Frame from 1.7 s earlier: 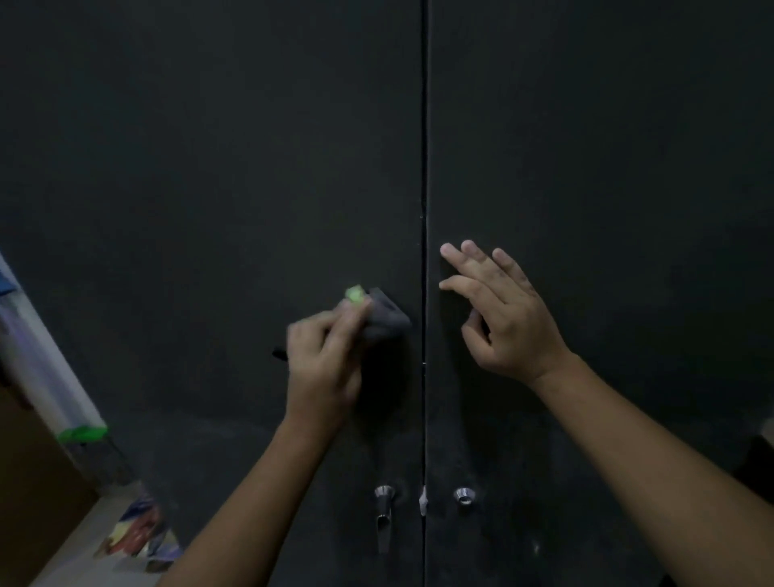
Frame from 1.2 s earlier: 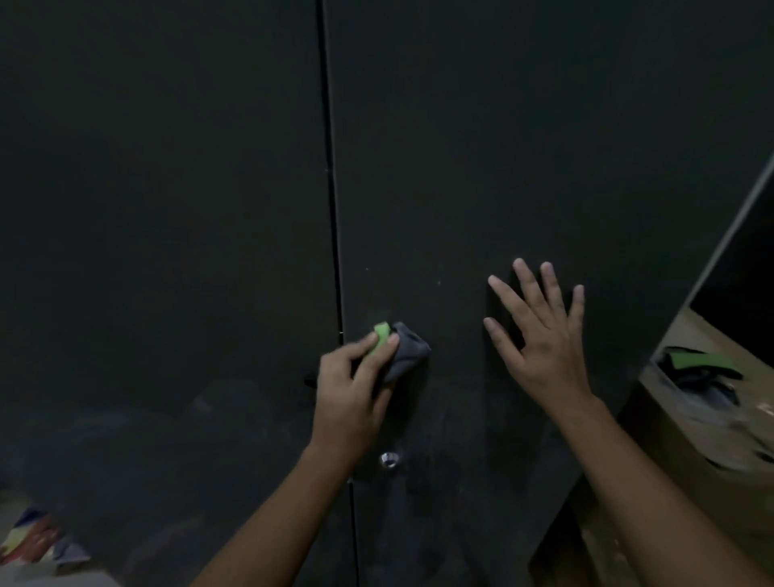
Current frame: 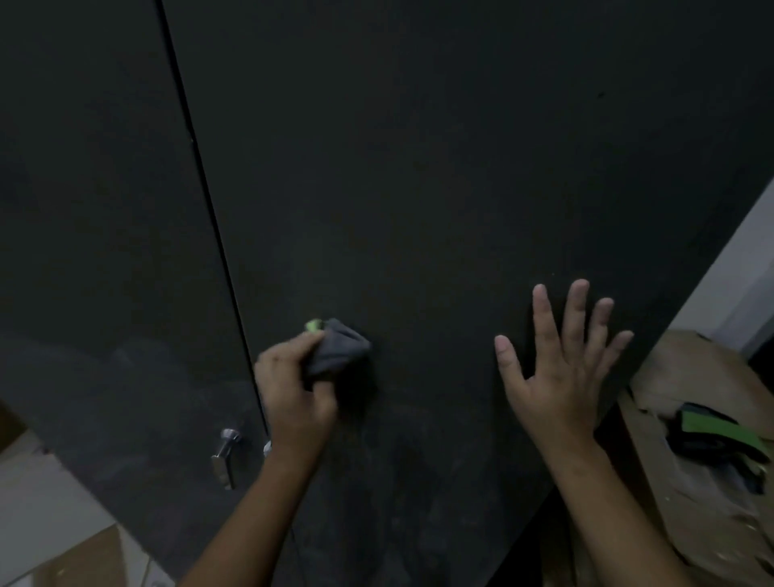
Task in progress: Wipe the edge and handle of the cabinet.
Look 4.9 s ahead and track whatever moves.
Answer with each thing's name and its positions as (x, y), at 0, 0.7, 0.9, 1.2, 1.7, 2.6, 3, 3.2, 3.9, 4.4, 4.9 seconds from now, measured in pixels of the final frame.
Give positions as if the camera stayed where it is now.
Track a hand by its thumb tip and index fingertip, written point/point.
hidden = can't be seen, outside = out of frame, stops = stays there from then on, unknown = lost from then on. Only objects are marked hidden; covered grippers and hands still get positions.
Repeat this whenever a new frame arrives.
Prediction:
gray and green cleaning cloth: (335, 347) (425, 418) (284, 381) (267, 397) (321, 407) (600, 441) (586, 398) (577, 453) (461, 406) (473, 349) (582, 332)
left hand: (315, 376)/(312, 330) (399, 441)/(411, 405) (275, 403)/(261, 376) (278, 396)/(259, 399) (325, 424)/(304, 400) (583, 460)/(598, 436) (565, 415)/(575, 390) (566, 465)/(581, 446) (475, 425)/(449, 405) (477, 364)/(457, 353) (563, 352)/(577, 320)
right hand: (502, 340)/(549, 285) (470, 363)/(505, 311) (464, 374)/(492, 324) (417, 409)/(418, 354) (481, 392)/(487, 342) (617, 380)/(602, 373) (625, 391)/(602, 373) (618, 393)/(608, 376) (604, 414)/(596, 395) (646, 372)/(647, 330) (652, 334)/(645, 295)

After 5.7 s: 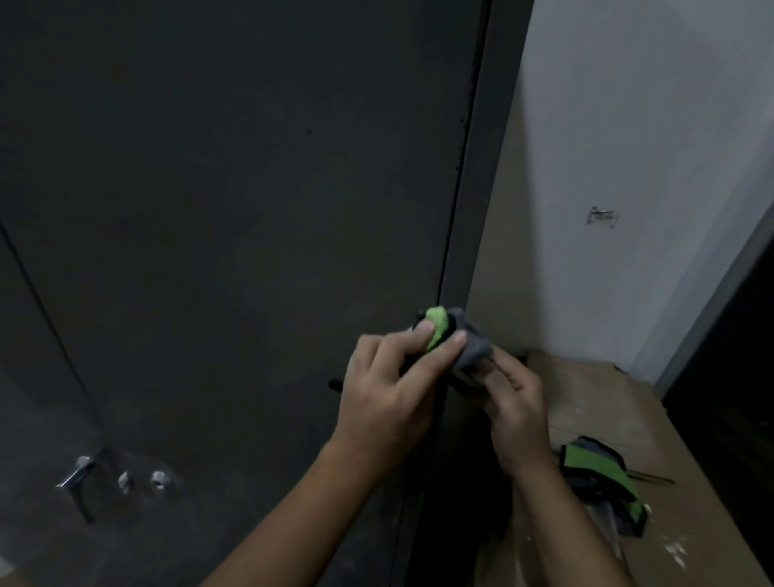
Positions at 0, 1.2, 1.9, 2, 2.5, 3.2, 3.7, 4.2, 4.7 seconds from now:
gray and green cleaning cloth: (455, 339) (442, 349) (349, 451) (351, 464) (381, 531) (386, 534) (261, 484) (294, 496) (212, 505)
left hand: (434, 354)/(455, 329) (422, 397)/(450, 346) (298, 497)/(329, 451) (287, 502)/(315, 452) (261, 513)/(298, 456) (254, 512)/(296, 463) (191, 482)/(221, 452) (110, 475)/(135, 445) (83, 497)/(103, 459)
right hand: (471, 356)/(458, 337) (365, 438)/(451, 379) (329, 472)/(357, 443) (333, 486)/(358, 455) (372, 519)/(424, 528) (367, 535)/(402, 528) (236, 501)/(261, 471) (282, 513)/(296, 482) (217, 538)/(194, 529)

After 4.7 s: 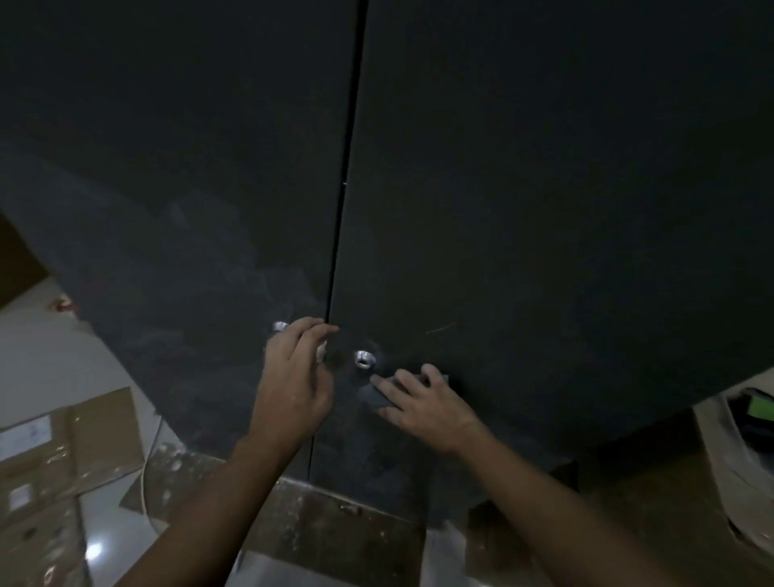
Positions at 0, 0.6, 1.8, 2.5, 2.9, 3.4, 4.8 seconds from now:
gray and green cleaning cloth: (399, 389) (338, 322) (324, 287) (117, 181) (182, 198) (1, 98) outside
left hand: (320, 367)/(332, 333) (298, 369)/(296, 340) (346, 293)/(294, 280) (119, 174)/(70, 158) (186, 223)/(156, 161) (7, 124)/outside (9, 186)/outside
right hand: (408, 418)/(385, 407) (344, 354)/(315, 333) (331, 244)/(288, 242) (323, 217)/(316, 197) (314, 207)/(304, 184) (158, 143)/(135, 107) (130, 158)/(77, 105)

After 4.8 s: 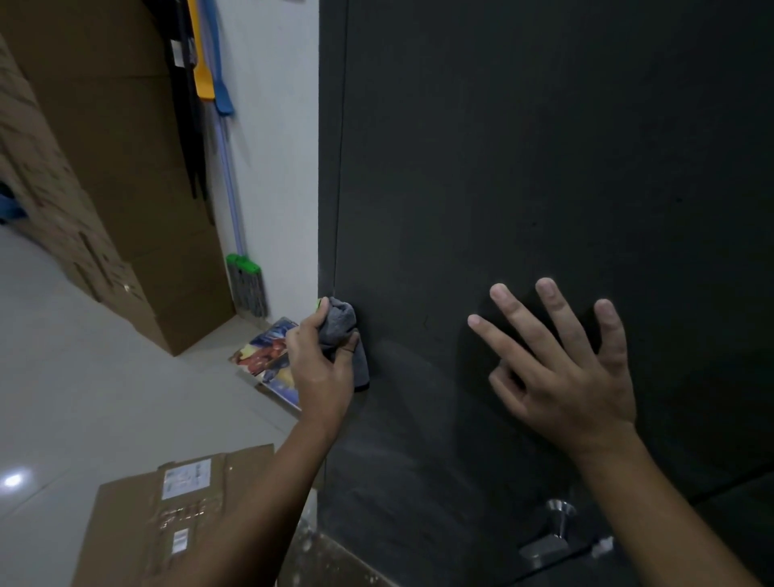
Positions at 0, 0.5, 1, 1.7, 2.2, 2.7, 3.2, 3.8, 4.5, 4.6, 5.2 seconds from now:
gray and green cleaning cloth: (340, 329) (341, 329) (339, 328) (416, 358) (428, 372) (527, 460) (596, 513) (523, 476) (434, 450) (450, 455) (372, 358)
left hand: (351, 333)/(323, 303) (351, 333)/(323, 303) (350, 333)/(321, 302) (428, 370)/(400, 332) (439, 374)/(405, 345) (504, 456)/(535, 434) (599, 522)/(635, 513) (499, 486)/(529, 462) (443, 457)/(421, 438) (451, 467)/(437, 447) (384, 366)/(357, 345)
right hand: (508, 349)/(485, 304) (510, 348)/(486, 307) (509, 345)/(486, 306) (507, 348)/(485, 312) (640, 456)/(599, 414) (662, 497)/(639, 446) (692, 526)/(677, 474) (581, 535)/(570, 486) (522, 529)/(517, 527) (528, 537)/(519, 529) (491, 451)/(485, 409)

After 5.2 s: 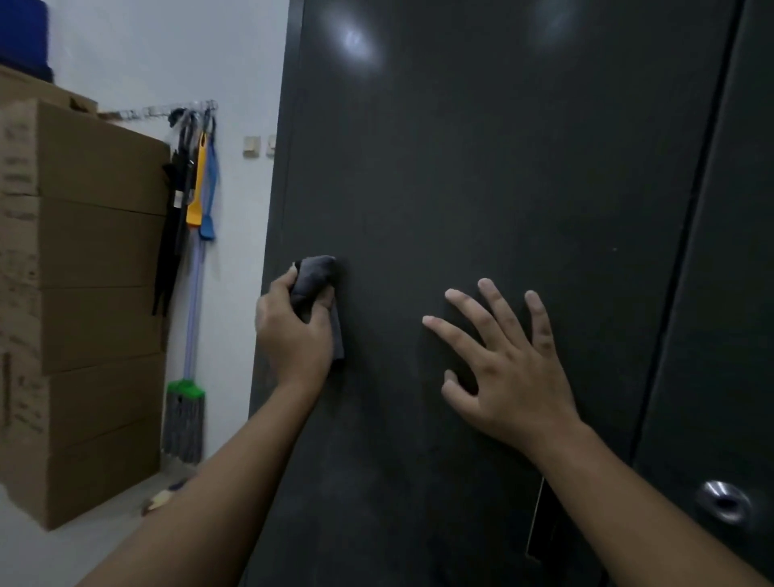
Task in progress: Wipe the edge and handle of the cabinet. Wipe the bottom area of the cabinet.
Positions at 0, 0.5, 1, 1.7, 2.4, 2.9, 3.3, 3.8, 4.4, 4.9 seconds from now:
gray and green cleaning cloth: (313, 284) (418, 396) (535, 222) outside outside outside outside outside outside outside
left hand: (326, 291)/(299, 270) (387, 435)/(403, 371) (549, 233)/(506, 200) outside (715, 360)/(707, 256) (725, 380)/(737, 276) outside outside outside outside
right hand: (451, 376)/(434, 320) (490, 393)/(445, 335) outside outside outside outside outside outside outside outside

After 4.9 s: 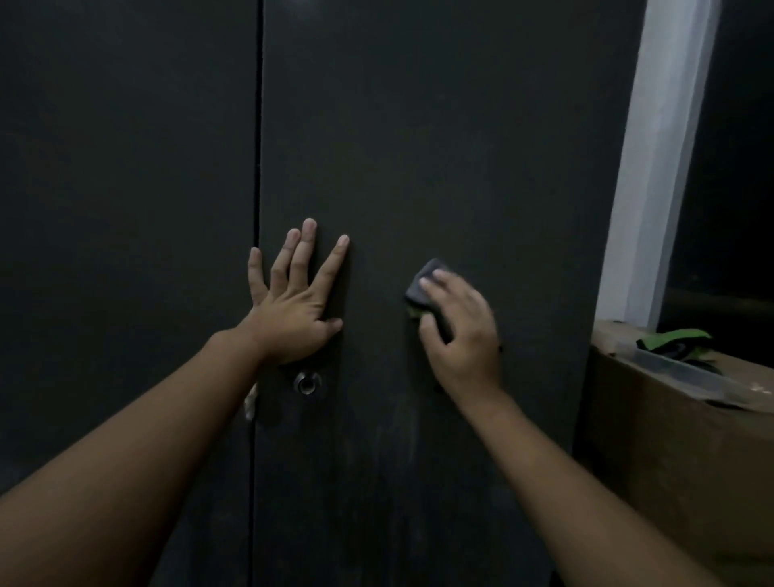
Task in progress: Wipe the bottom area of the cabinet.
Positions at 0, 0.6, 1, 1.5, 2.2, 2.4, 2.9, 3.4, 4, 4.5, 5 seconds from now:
gray and green cleaning cloth: (428, 290) (364, 452) (295, 441) (279, 446) (327, 434) (336, 359) (329, 437) (326, 385) (269, 370) (254, 347) (236, 371)
left hand: (346, 327)/(347, 237) (261, 381)/(287, 323) (211, 398)/(218, 377) (210, 405)/(217, 395) (208, 394)/(213, 391) (195, 405)/(214, 384) (186, 456)/(187, 424) (184, 458)/(192, 434) (186, 453)/(191, 435) stops
right hand: (429, 315)/(426, 280) (352, 472)/(331, 455) (287, 469)/(260, 448) (267, 479)/(244, 459) (342, 450)/(317, 438) (353, 375)/(337, 353) (343, 447)/(322, 434) (342, 408)/(326, 378) (283, 388)/(265, 376) (277, 365)/(250, 347) (231, 402)/(215, 387)

